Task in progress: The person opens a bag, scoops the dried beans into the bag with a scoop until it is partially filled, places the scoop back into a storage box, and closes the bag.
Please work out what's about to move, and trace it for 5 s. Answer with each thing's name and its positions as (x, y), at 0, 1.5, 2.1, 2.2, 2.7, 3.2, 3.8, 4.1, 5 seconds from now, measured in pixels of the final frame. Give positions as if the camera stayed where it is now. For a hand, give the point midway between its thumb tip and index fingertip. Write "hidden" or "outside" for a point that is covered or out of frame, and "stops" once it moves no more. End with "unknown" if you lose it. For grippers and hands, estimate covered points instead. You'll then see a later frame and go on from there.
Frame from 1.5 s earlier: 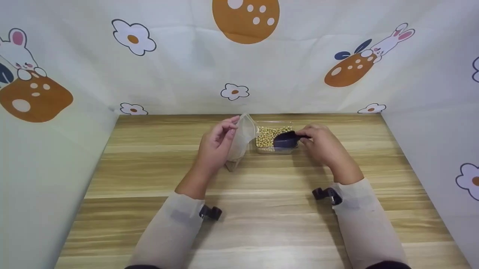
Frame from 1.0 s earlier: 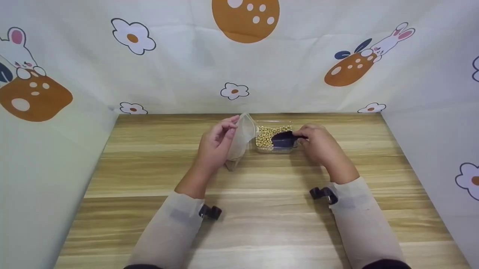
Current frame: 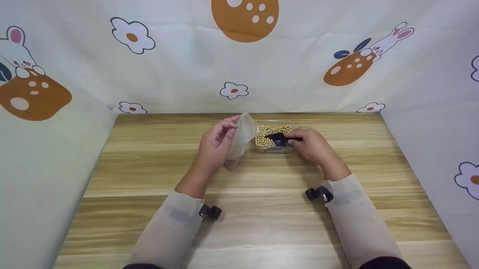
black plastic scoop: (279, 139) (284, 130) (281, 122) (277, 121) (259, 123) (255, 122) (263, 120) (277, 117) (288, 124)
right hand: (284, 140) (294, 131) (292, 123) (289, 122) (270, 121) (263, 119) (275, 117) (290, 115) (299, 122)

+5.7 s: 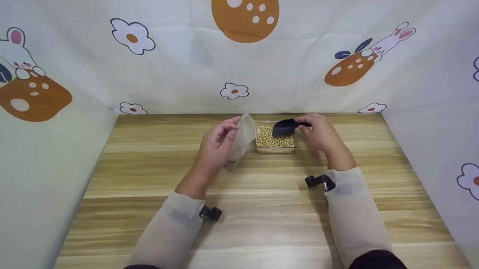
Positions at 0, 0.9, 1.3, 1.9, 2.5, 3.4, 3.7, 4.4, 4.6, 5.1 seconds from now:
black plastic scoop: (287, 128) (283, 131) (282, 133) (275, 133) (276, 132) (283, 123) (282, 121) (269, 123) (261, 125) (253, 125)
right hand: (295, 125) (291, 130) (288, 132) (279, 133) (284, 130) (293, 124) (293, 121) (281, 121) (273, 123) (263, 124)

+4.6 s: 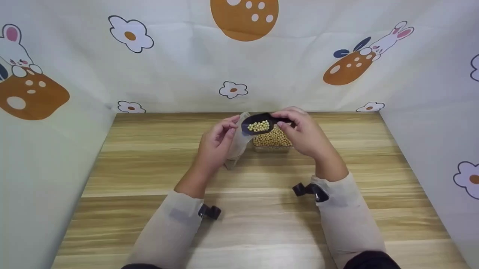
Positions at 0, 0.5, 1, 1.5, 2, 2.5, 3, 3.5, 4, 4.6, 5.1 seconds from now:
black plastic scoop: (260, 124) (252, 124) (254, 124) (273, 124) (288, 126) (287, 132) (286, 137) (284, 138) (282, 139) (279, 139) (272, 139)
right hand: (272, 122) (262, 122) (265, 122) (285, 122) (299, 124) (298, 130) (295, 135) (293, 137) (290, 138) (287, 139) (278, 141)

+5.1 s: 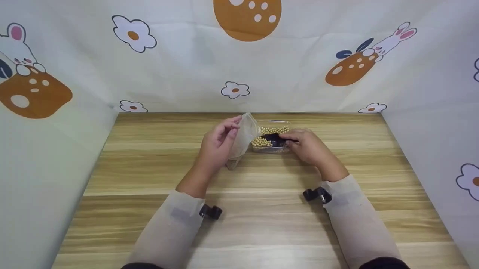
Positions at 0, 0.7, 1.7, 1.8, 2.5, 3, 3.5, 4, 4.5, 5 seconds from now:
black plastic scoop: (274, 140) (274, 141) (283, 130) (283, 129) (271, 122) (259, 120) (260, 118) (272, 117) (282, 118) (284, 124)
right hand: (280, 141) (280, 142) (293, 131) (293, 130) (282, 121) (269, 116) (271, 115) (284, 116) (293, 118) (293, 123)

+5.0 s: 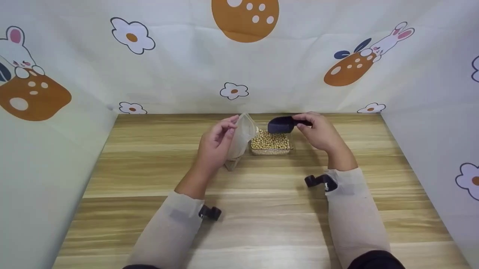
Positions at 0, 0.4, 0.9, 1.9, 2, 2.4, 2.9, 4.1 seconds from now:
black plastic scoop: (283, 125) (282, 129) (280, 132) (272, 135) (270, 135) (270, 135) (274, 132) (273, 118)
right hand: (292, 124) (290, 127) (289, 130) (276, 135) (275, 135) (275, 133) (283, 130) (284, 118)

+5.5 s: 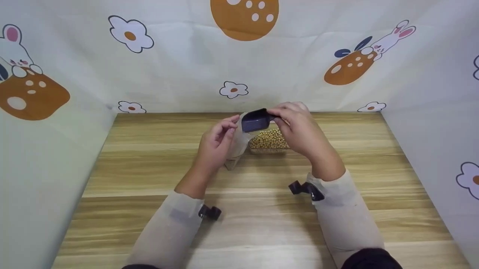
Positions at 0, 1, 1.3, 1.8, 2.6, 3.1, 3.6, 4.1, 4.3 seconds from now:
black plastic scoop: (257, 120) (281, 130) (280, 135) (279, 139) (279, 140) (274, 142) (272, 142) stops
right hand: (268, 117) (291, 128) (289, 133) (288, 136) (287, 138) (281, 142) (276, 144) (279, 138) (281, 136)

